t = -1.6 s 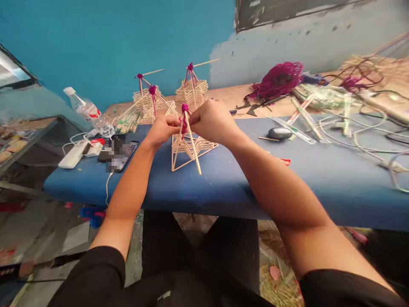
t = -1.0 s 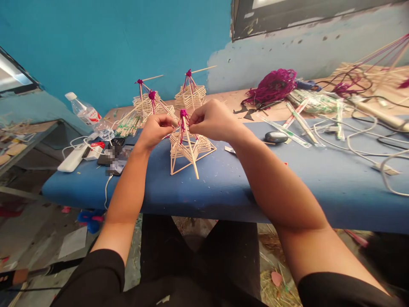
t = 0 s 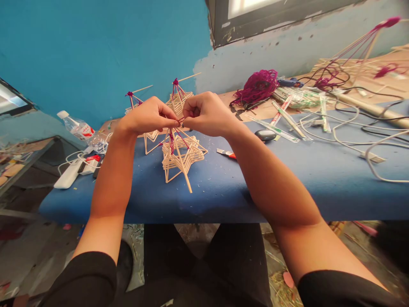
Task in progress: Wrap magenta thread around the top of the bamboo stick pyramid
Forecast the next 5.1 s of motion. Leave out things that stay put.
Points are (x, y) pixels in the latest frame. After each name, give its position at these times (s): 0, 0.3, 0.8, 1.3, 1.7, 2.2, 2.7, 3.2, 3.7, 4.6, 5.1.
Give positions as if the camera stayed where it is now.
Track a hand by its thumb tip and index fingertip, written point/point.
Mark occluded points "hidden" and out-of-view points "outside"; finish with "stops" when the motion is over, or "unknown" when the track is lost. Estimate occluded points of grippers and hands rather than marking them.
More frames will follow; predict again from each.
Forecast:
magenta thread strand: (178, 124) (179, 122) (181, 122) (187, 117) (180, 114) (178, 117) (177, 121) (180, 120) (179, 120) (178, 123) (179, 124)
left hand: (177, 128)/(177, 128) (178, 124)/(177, 124) (182, 124)/(182, 126) (184, 123)/(183, 126) (182, 122)/(180, 125) (176, 121)/(178, 124) (175, 120)/(176, 118) (180, 121)/(180, 108) (178, 114)/(176, 109) (166, 131)/(162, 130) (169, 100)/(161, 119)
right hand: (186, 125)/(189, 121) (185, 122)/(191, 119) (181, 115)/(190, 114) (176, 100)/(187, 113) (173, 117)/(179, 116) (178, 121)/(177, 119) unknown

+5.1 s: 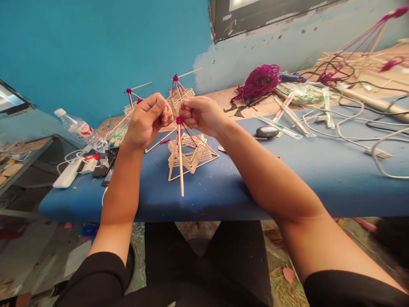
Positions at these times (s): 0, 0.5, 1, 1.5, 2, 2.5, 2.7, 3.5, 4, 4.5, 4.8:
bamboo stick star pyramid: (189, 151) (190, 152) (191, 149) (193, 147) (192, 147) (192, 148) (192, 148) (196, 147) stops
magenta thread strand: (179, 120) (180, 120) (179, 117) (181, 113) (179, 111) (182, 102) (184, 106) (188, 113) stops
left hand: (168, 95)/(160, 116) (168, 94)/(157, 116) (161, 79)/(162, 105) (174, 93)/(179, 98) (177, 101)/(170, 89) (181, 106)/(176, 84) (182, 106)/(174, 79) (184, 109)/(182, 100) (186, 110)/(183, 94) (177, 110)/(186, 109) (188, 110)/(189, 111)
right hand: (177, 100)/(191, 108) (177, 101)/(194, 107) (175, 87)/(195, 98) (183, 95)/(190, 102) (183, 103)/(190, 95) (182, 108)/(183, 104) (184, 104)/(184, 100) (188, 113)/(189, 114) (190, 110)/(191, 114) (190, 112)/(190, 111) (188, 108)/(189, 106)

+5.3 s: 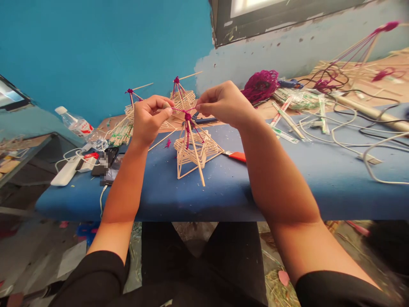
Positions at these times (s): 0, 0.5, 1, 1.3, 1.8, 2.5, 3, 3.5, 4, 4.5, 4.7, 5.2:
left hand: (171, 112)/(170, 113) (177, 102)/(171, 109) (180, 100)/(172, 110) (184, 101)/(180, 109) (188, 109)/(186, 102) (177, 96)/(157, 81) (189, 107)/(149, 79) (144, 131)/(139, 128) (118, 186)/(114, 169) (117, 186)/(116, 175) (117, 183)/(116, 169) (108, 163)/(116, 154)
right hand: (196, 112)/(200, 108) (193, 85)/(204, 97) (188, 91)/(203, 96) (187, 93)/(201, 97) (188, 98)/(205, 93) (184, 110)/(198, 99) (183, 116)/(194, 107) (188, 104)/(199, 98) (184, 109)/(189, 104) (184, 110)/(189, 104) (182, 109)/(189, 104) (180, 112)/(187, 105)

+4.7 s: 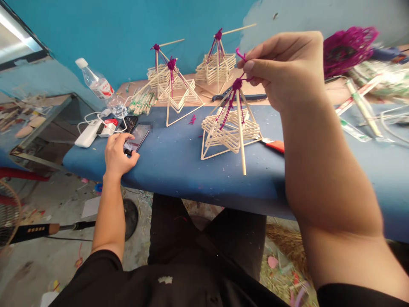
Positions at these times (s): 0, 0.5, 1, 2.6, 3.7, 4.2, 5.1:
black smartphone: (129, 125) (129, 125) (129, 125) (129, 125) (129, 125) (129, 125) (112, 143)
left hand: (135, 153)/(136, 138) (128, 131)/(136, 123) (129, 133)/(137, 125) (132, 135)/(138, 127) (108, 134)/(119, 129) (122, 134)/(113, 131) (117, 148)/(104, 141)
right hand: (235, 67)/(246, 61) (229, 73)/(242, 63) (228, 74)/(241, 65) (229, 72)/(242, 63) (230, 71)/(243, 61) (235, 70)/(244, 62) (237, 65)/(250, 57)

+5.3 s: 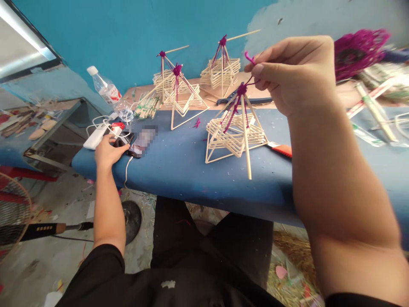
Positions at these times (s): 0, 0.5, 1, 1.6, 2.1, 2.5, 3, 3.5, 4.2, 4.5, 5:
magenta thread strand: (245, 84) (243, 86) (243, 87) (243, 86) (243, 85) (243, 86) (244, 85) (248, 82) (246, 71) (245, 68) (243, 86)
black smartphone: (123, 141) (121, 143) (115, 150) (116, 150) (116, 149) (119, 145) stops
left hand: (128, 146)/(115, 137) (127, 148)/(111, 136) (119, 159)/(107, 158) (120, 158)/(106, 149) (121, 158)/(107, 147) (124, 151)/(113, 141) (117, 147)/(107, 139) (214, 85)/(208, 79) (243, 60)/(238, 80) (253, 67)/(247, 80) (234, 81)/(237, 81)
right hand: (240, 73)/(254, 64) (238, 74)/(252, 67) (243, 75)/(253, 67) (240, 78)/(252, 68) (237, 78)/(250, 67) (237, 77)/(249, 66) (244, 72)/(255, 62) (248, 63)/(258, 59) (253, 61)/(266, 62) (243, 71)/(255, 64) (245, 86)/(247, 85)

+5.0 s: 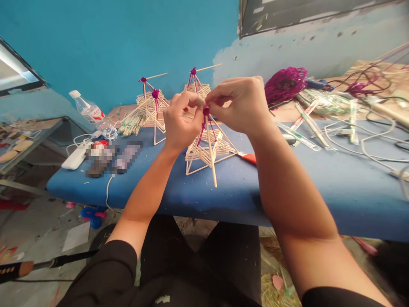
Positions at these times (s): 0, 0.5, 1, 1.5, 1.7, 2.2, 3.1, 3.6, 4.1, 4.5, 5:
bamboo stick star pyramid: (208, 146) (209, 146) (208, 145) (208, 145) (207, 146) (205, 149) (206, 149) (205, 148) (205, 148) (205, 146) (199, 146)
left hand: (200, 105)/(201, 105) (210, 108)/(207, 109) (186, 98)/(184, 106) (191, 91)/(189, 100) (190, 88)/(190, 101) (192, 89)/(192, 96) (187, 91)/(186, 108) (174, 106)/(175, 124) (190, 132)/(181, 146) (190, 133)/(182, 147) (182, 125)/(182, 134)
right hand: (208, 109)/(209, 109) (207, 107)/(212, 108) (215, 107)/(221, 106) (213, 90)/(220, 97) (208, 90)/(222, 93) (209, 84)/(221, 94) (214, 93)/(225, 97) (240, 85)/(244, 103) (221, 141)/(227, 144) (220, 144)/(224, 149) (216, 143)/(217, 146)

